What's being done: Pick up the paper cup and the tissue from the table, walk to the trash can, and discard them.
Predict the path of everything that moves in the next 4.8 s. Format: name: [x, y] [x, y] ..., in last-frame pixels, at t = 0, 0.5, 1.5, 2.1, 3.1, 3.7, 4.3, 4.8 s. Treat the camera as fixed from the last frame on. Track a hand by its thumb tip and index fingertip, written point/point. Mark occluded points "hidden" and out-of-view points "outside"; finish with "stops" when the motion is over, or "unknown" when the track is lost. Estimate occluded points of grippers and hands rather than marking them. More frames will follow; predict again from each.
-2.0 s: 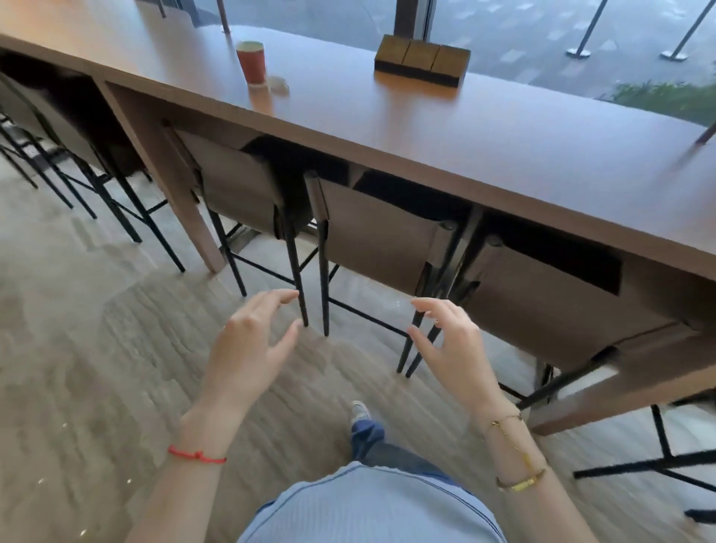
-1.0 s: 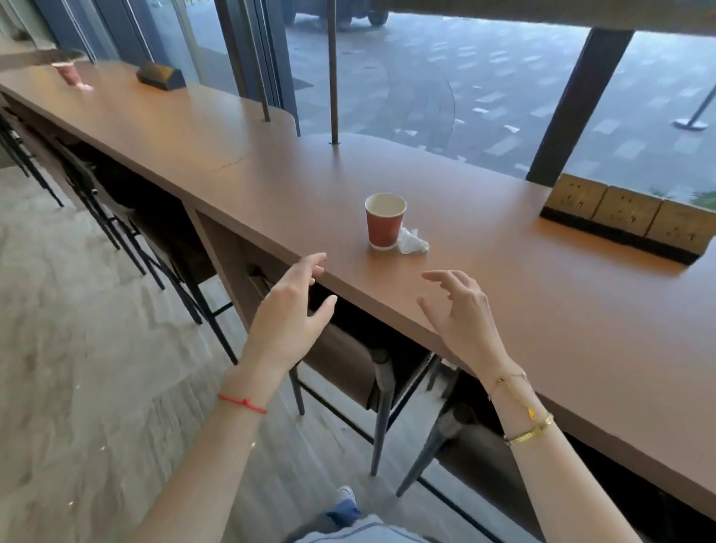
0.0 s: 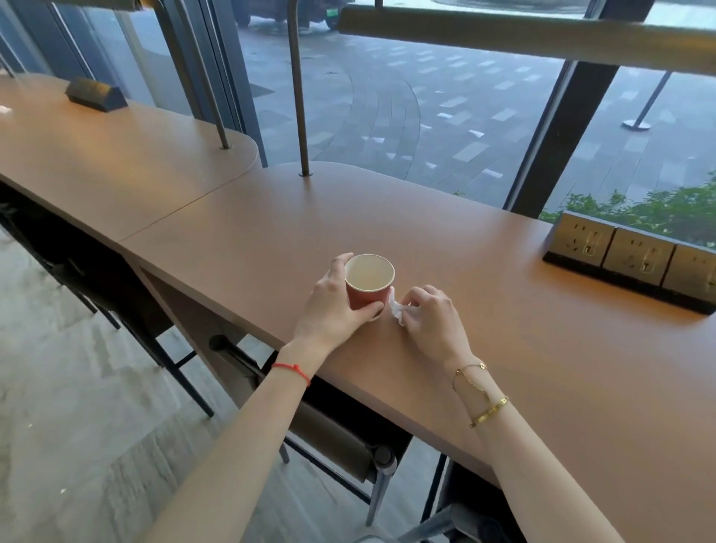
red paper cup: [369, 284] [213, 396] hidden hidden hidden hidden hidden hidden
crumpled white tissue: [398, 309] [310, 360] hidden hidden hidden hidden hidden hidden
left hand: [381, 305]/[353, 256] [245, 421]/[174, 371] unknown
right hand: [410, 311]/[408, 312] [315, 365]/[310, 363] unknown

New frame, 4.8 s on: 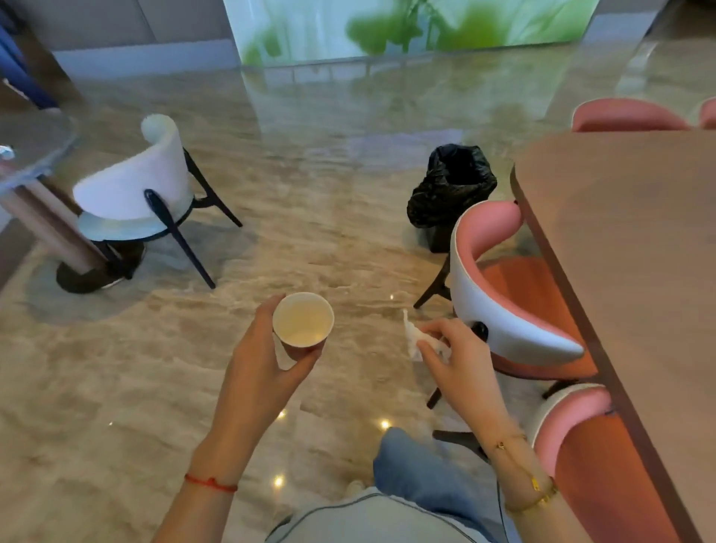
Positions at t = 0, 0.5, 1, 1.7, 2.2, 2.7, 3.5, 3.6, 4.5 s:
red paper cup: [303, 326] [339, 147] [363, 82] [433, 60] [464, 84] [465, 89] hidden hidden hidden
crumpled white tissue: [418, 339] [410, 166] [413, 110] [455, 81] [476, 97] [465, 101] hidden hidden hidden
left hand: [325, 350]/[289, 296] [351, 170]/[330, 139] [371, 102]/[356, 77] [435, 75]/[434, 57] [464, 93]/[462, 84] [458, 81]/[462, 78] [445, 70]/[452, 68] [439, 71]/[446, 69] [415, 151]/[429, 153]
right hand: [421, 343]/[420, 333] [412, 180]/[412, 175] [415, 122]/[414, 119] [457, 95]/[456, 93] [478, 107]/[480, 109] [483, 94]/[489, 94] [479, 90]/[488, 88] [467, 95]/[478, 93] [363, 192]/[373, 197]

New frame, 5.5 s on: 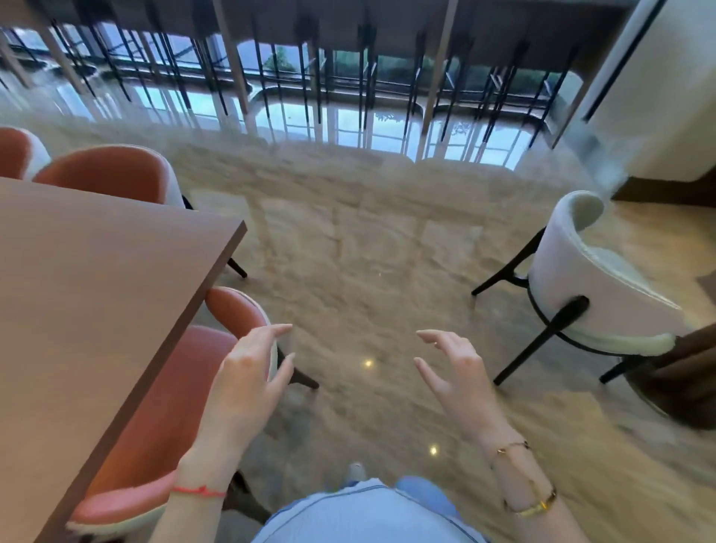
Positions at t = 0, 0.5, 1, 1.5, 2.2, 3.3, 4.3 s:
left hand: [291, 363]/[289, 332] [271, 218]/[269, 202] [248, 117]/[244, 107] [211, 61]/[208, 53] [184, 18]/[182, 13] outside outside
right hand: [418, 363]/[418, 340] [361, 215]/[359, 202] [309, 116]/[306, 107] [266, 59]/[265, 53] [228, 18]/[227, 13] outside outside

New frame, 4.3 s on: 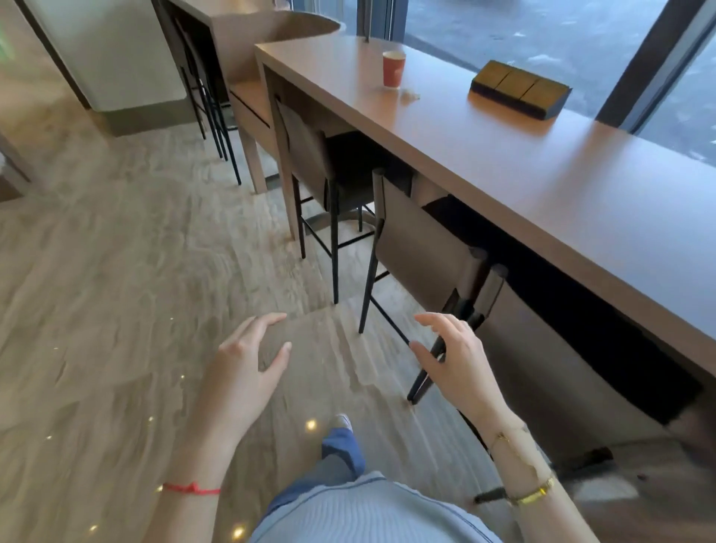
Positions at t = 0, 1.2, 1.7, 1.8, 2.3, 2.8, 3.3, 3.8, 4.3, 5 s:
red paper cup: [393, 69] [393, 69] [397, 71] [397, 70] [400, 79] [417, 154] [397, 346] outside hidden hidden
crumpled white tissue: [411, 94] [411, 94] [407, 91] [408, 91] [415, 109] [403, 202] [284, 472] outside hidden hidden
left hand: [285, 352]/[286, 324] [380, 68]/[370, 41] [395, 72]/[393, 51] [395, 71]/[394, 52] [390, 81]/[403, 60] [395, 156]/[428, 128] [356, 344]/[413, 328] outside unknown
right hand: [413, 344]/[415, 318] [408, 82]/[411, 79] [404, 85]/[405, 90] [404, 85]/[406, 89] [410, 103]/[409, 103] [395, 194]/[391, 191] [282, 456]/[272, 450] outside unknown

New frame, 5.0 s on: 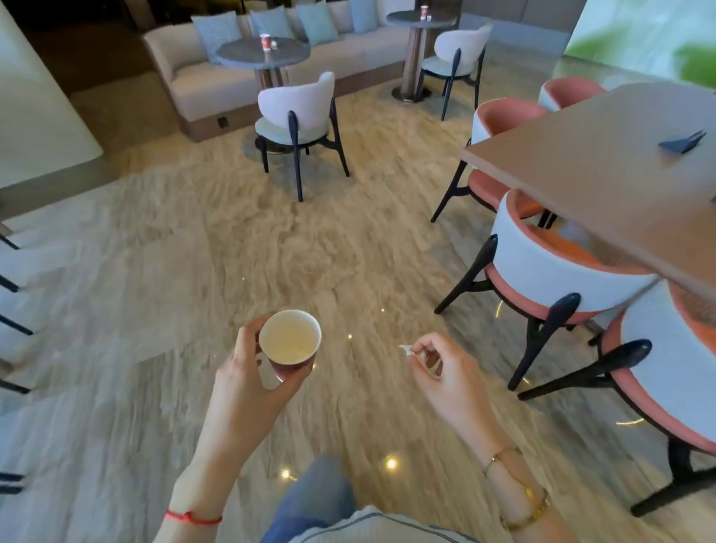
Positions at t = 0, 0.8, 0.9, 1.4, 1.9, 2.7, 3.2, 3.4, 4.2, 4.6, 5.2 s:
red paper cup: [290, 344] [341, 123] [347, 116] [375, 60] [387, 40] [448, 14] [487, 7] [502, 3] [571, 2] [613, 10] [645, 48]
crumpled white tissue: [414, 353] [399, 145] [402, 138] [417, 80] [419, 60] [468, 34] [503, 27] [516, 24] [580, 25] [620, 28] [641, 61]
left hand: [312, 374]/[278, 324] [347, 135]/[337, 112] [352, 128]/[343, 106] [381, 69]/[372, 54] [391, 47]/[385, 33] [449, 21]/[448, 11] [487, 15]/[489, 5] [502, 10]/[504, 2] [568, 10]/[573, 1] [610, 17]/[615, 11] [639, 53]/[647, 52]
right hand: [408, 359]/[413, 358] [394, 148]/[397, 144] [397, 140]/[400, 137] [415, 81]/[416, 79] [415, 61]/[417, 57] [466, 33]/[467, 31] [500, 27]/[502, 26] [514, 24]/[515, 22] [577, 26]/[579, 23] [619, 27]/[619, 27] [643, 59]/[643, 61]

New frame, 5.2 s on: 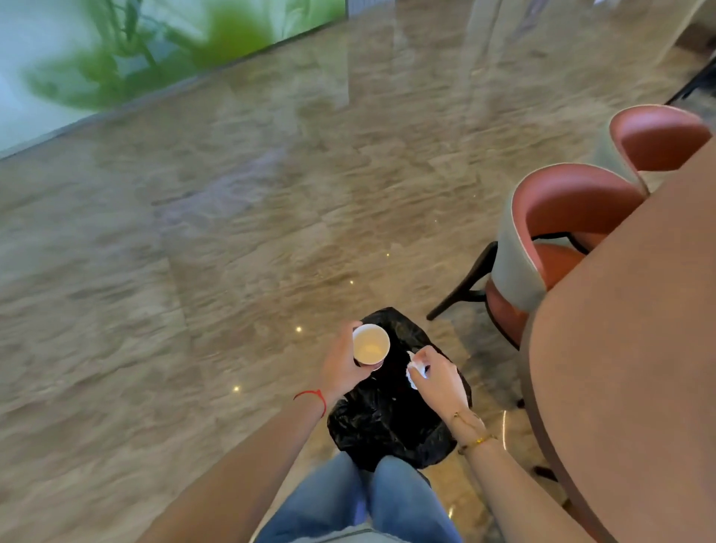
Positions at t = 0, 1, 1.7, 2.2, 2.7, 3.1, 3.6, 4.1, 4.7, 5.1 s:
left hand: [382, 366]/[363, 328] [242, 528]/[219, 494] unknown
right hand: [411, 365]/[416, 363] [364, 405]/[352, 374] outside unknown

